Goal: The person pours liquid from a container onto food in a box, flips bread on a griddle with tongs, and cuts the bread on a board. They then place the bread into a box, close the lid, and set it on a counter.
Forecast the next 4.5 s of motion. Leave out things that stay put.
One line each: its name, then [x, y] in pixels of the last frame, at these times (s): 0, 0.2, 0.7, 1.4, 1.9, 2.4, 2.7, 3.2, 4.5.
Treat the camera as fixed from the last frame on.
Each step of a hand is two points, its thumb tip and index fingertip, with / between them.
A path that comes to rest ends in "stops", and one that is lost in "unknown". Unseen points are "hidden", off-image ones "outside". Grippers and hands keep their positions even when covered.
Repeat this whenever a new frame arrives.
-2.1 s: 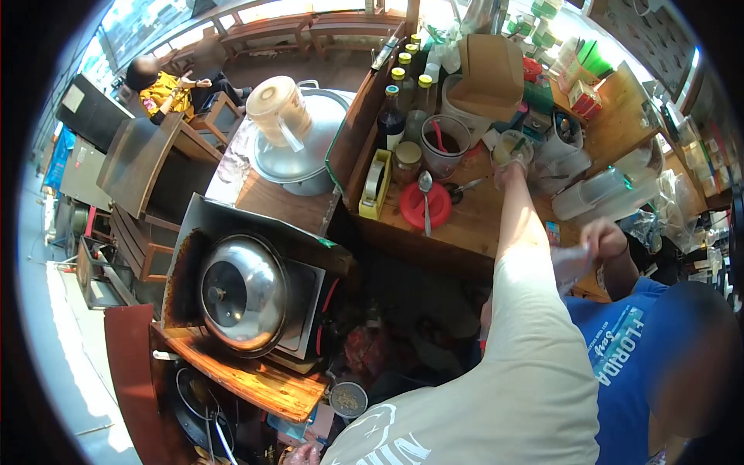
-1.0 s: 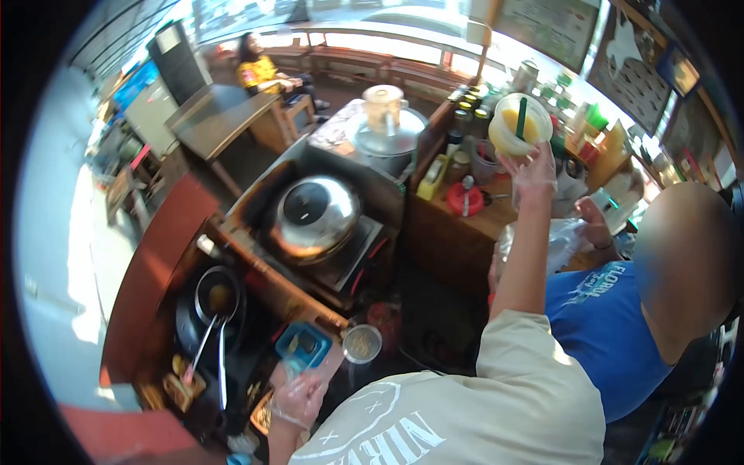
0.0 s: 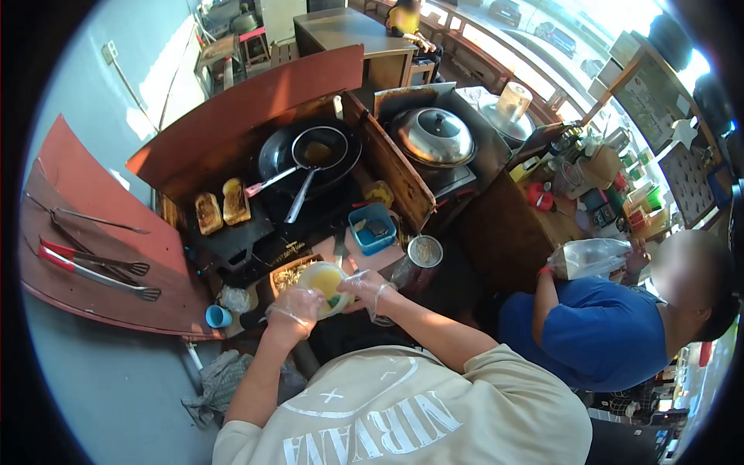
clear plastic tub of yellow liquid: [323, 289] [321, 285] [326, 271] [333, 268] [354, 272] [358, 279] stops
green plastic scoop: [331, 301] [326, 290] [316, 268] [264, 274] [290, 261] [280, 264] [283, 268] [296, 268] [272, 282]
left hand: [313, 302]/[309, 303] [313, 295]/[310, 298] [294, 271]/[295, 277] [250, 279]/[252, 282] [274, 268]/[273, 272] [265, 271]/[263, 273] [269, 272]/[267, 274] [283, 273]/[283, 273] [265, 291]/[264, 292]
right hand: [338, 286]/[337, 288] [336, 282]/[335, 284] [339, 270]/[341, 268] [344, 266]/[346, 267] [368, 270]/[367, 273] [371, 278]/[370, 281] stops

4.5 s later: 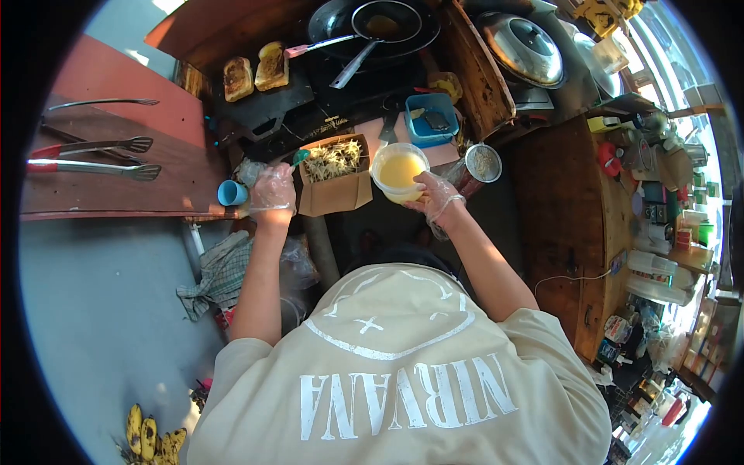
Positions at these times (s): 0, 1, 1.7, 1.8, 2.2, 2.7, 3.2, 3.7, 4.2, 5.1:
clear plastic tub of yellow liquid: [400, 172] [351, 154] [381, 154] [382, 154] [378, 153] [378, 148] [597, 196] [629, 209] stops
green plastic scoop: [299, 158] [341, 151] [290, 149] [296, 153] [303, 157] [348, 133] [595, 188] [624, 200] [639, 207] [639, 207]
brown paper box of food: [335, 171] [335, 171] [335, 171] [335, 171] [335, 171] [335, 171] [335, 171] [335, 171] [335, 171] [394, 173]
left hand: [289, 169]/[287, 169] [328, 153]/[326, 150] [281, 163]/[282, 159] [287, 168]/[287, 164] [294, 173]/[295, 168] [322, 161]/[322, 148] [525, 185]/[533, 167] [528, 218]/[525, 206] [332, 188]/[326, 190] [343, 175]/[336, 183]
right hand: [415, 176]/[413, 178] [363, 157]/[372, 152] [394, 155]/[397, 156] [396, 156]/[398, 157] [392, 156]/[395, 159] [393, 152]/[392, 152] [600, 210]/[591, 207] [625, 214]/[624, 214] [472, 175]/[472, 178] [453, 176]/[457, 175]

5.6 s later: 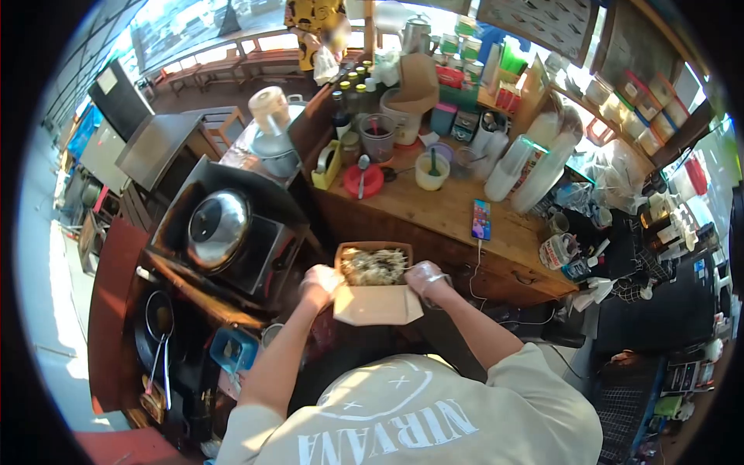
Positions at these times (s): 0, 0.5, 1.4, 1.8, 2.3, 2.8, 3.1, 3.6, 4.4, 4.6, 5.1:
brown paper box of food: [375, 278] [433, 215] [431, 202] hidden hidden hidden hidden hidden hidden hidden hidden
metal tongs with red handles: hidden hidden hidden hidden hidden outside [194, 454] [172, 413] [177, 435] [166, 425] [168, 429]
toasted bread sandwich: [151, 407] [151, 407] [151, 407] [151, 407] [151, 407] [151, 407] [151, 407] [151, 407] [146, 404] [138, 395] [139, 395]
left hand: [334, 282]/[330, 284] [404, 186]/[405, 199] [368, 201]/[387, 207] [150, 420]/[149, 415] unknown
right hand: [409, 278]/[413, 282] [451, 246]/[451, 246] [462, 221]/[448, 220] [415, 279]/[407, 283] [327, 362]/[330, 360] [357, 349]/[361, 350] [369, 351]/[370, 350] [417, 361]/[418, 354] [378, 390]/[381, 382] [393, 379]/[396, 371] [378, 398]/[379, 390]

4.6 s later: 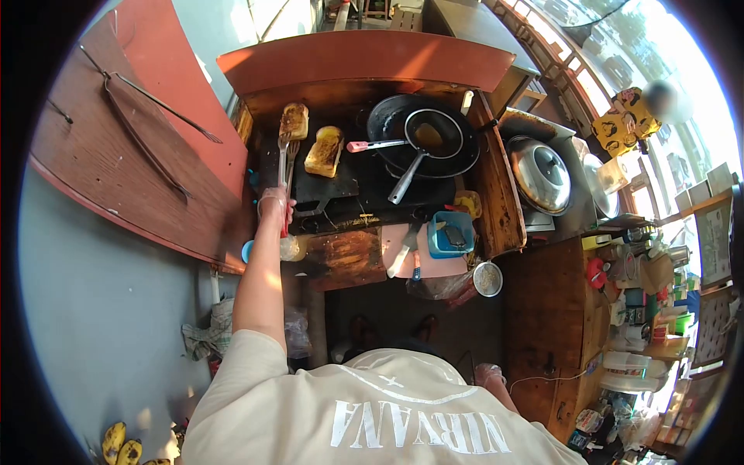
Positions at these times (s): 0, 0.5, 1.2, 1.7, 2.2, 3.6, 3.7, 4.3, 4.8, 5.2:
metal tongs with red handles: [286, 178] [278, 180] [281, 201] [314, 285] [274, 285] [302, 208] [291, 213] [187, 159] [145, 164] [158, 194]
toasted bread sandwich: [294, 121] [294, 122] [302, 152] [350, 260] stops
toasted bread sandwich: [324, 152] [324, 152] [324, 152] [324, 152] [324, 152] [335, 175] stops
left hand: [281, 180]/[288, 194] [274, 181]/[276, 192] [275, 218]/[275, 233] [303, 295]/[295, 308] [264, 294]/[253, 300] [295, 215]/[291, 233] [284, 214]/[280, 237] [106, 137]/[115, 110] [121, 158]/[138, 121] [403, 267]/[404, 254]
right hand: [474, 378]/[479, 375] [468, 381]/[472, 376] [463, 377]/[462, 378] [468, 333]/[465, 339] [466, 353]/[465, 357] [464, 391]/[464, 388] [467, 388]/[467, 384] [456, 331]/[457, 333] [470, 331]/[470, 328] [444, 296]/[440, 298]

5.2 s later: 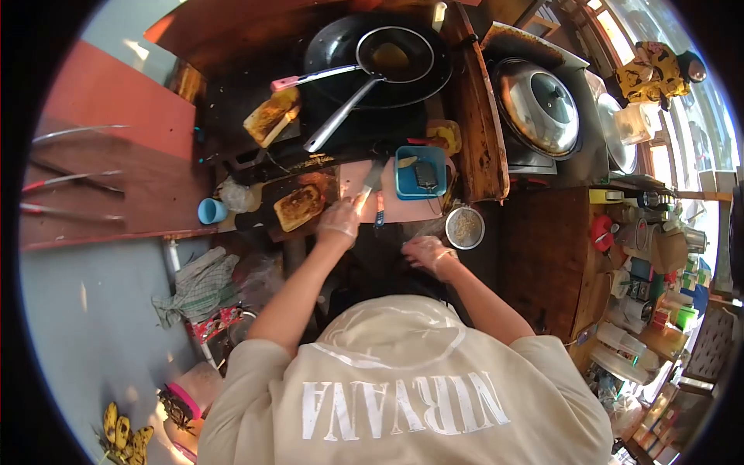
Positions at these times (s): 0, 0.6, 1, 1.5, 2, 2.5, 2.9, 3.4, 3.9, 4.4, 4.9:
white-handled knife: [367, 187] [326, 227] [285, 226] [311, 213] [314, 213] [278, 227] [288, 215] [299, 213] [297, 210] [300, 208] [308, 210]
left hand: [353, 216]/[356, 201] [326, 260]/[317, 243] [284, 240]/[279, 243] [296, 229]/[293, 212] [302, 222]/[301, 207] [272, 246]/[265, 226] [286, 244]/[274, 217] [303, 249]/[285, 222] [296, 246]/[282, 216] [297, 246]/[285, 214] [307, 245]/[293, 217]
right hand: [406, 249]/[403, 249] [369, 230]/[370, 223] [320, 197]/[323, 201] [324, 196]/[329, 191] [325, 196]/[330, 193] [321, 194]/[325, 188] stops

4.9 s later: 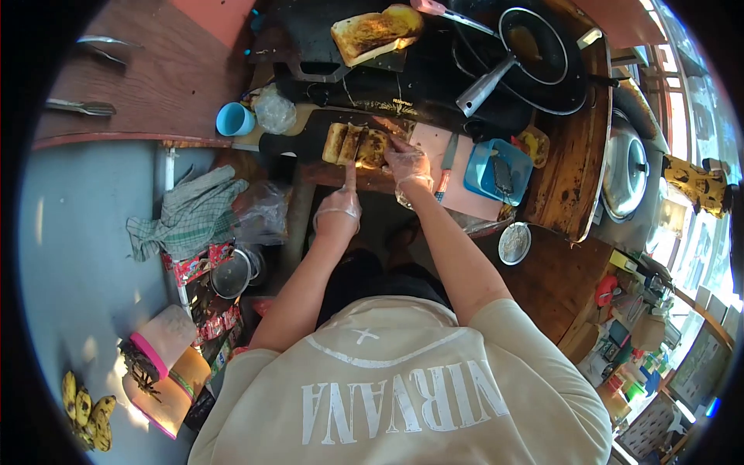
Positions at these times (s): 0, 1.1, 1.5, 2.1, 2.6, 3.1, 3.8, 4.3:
white-handled knife: [353, 156] [364, 148] [369, 156] [368, 157] [306, 167] [328, 165] [358, 135] [357, 144]
left hand: [350, 202]/[344, 162] [354, 194]/[355, 153] [362, 203]/[361, 164] [363, 203]/[359, 163] [313, 211]/[302, 175] [305, 208]/[316, 175] [327, 165]/[350, 137] [330, 179]/[348, 149]
right hand: [387, 148]/[392, 137] [388, 149]/[393, 136] [386, 149]/[391, 138] [385, 150]/[391, 137] [381, 154]/[391, 147] [383, 145]/[398, 123] [344, 169]/[400, 132] [348, 166]/[400, 133]

